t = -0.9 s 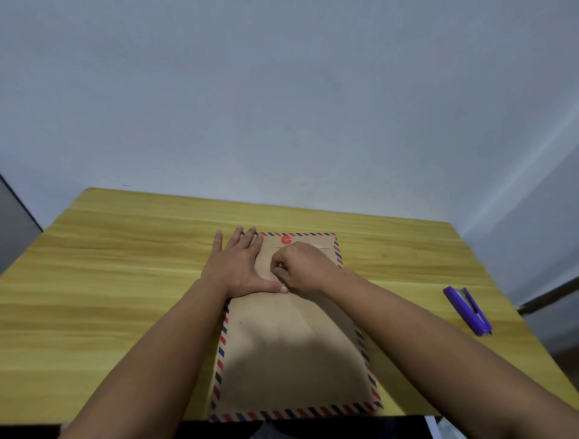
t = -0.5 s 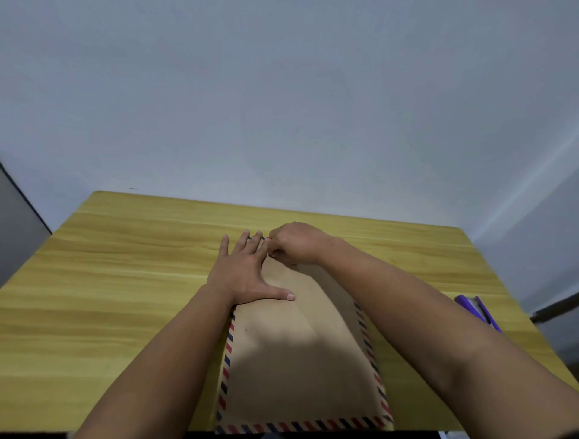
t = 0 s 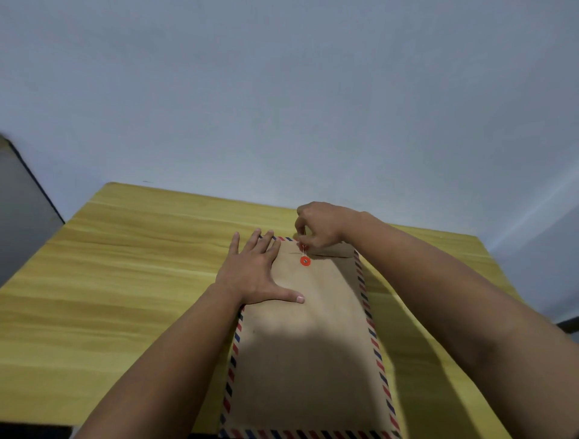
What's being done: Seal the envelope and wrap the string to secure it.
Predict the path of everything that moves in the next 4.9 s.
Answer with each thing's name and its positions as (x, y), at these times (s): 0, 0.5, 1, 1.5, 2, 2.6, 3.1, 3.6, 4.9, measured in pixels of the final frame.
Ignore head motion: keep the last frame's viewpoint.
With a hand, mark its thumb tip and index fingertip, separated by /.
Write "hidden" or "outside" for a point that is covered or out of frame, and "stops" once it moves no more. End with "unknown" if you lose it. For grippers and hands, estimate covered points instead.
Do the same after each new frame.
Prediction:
brown airmail envelope with string closure: (306, 325) (306, 325) (306, 325) (306, 325) (306, 325) (306, 325) (306, 325) (306, 325) (336, 309)
left hand: (304, 297)/(279, 235) (304, 297)/(279, 235) (304, 297)/(280, 235) (305, 296)/(280, 234) (305, 296)/(280, 235) (304, 297)/(281, 236) (304, 298)/(281, 238) (304, 298)/(281, 236) (400, 250)/(344, 213)
right hand: (297, 238)/(305, 239) (301, 239)/(304, 240) (300, 234)/(305, 239) (319, 255)/(325, 260) (322, 274)/(327, 275) (299, 263)/(302, 267) (296, 246)/(301, 248) (299, 239)/(303, 242) (382, 205)/(382, 206)

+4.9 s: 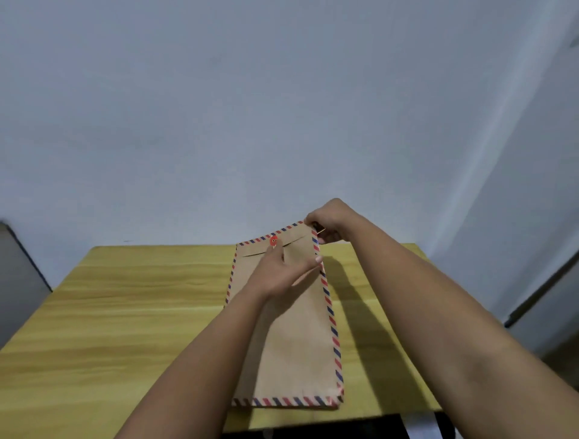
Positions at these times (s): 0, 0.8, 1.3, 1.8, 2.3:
brown airmail envelope with string closure: (281, 310) (267, 240) (277, 274) (284, 329) (281, 323)
left hand: (322, 257)/(287, 238) (239, 189)/(249, 168) (224, 238)/(234, 225) (256, 282)/(243, 272) (262, 284)/(247, 265)
right hand: (313, 228)/(313, 229) (319, 169)/(347, 168) (313, 241)/(325, 214) (298, 276)/(320, 261) (285, 276)/(302, 261)

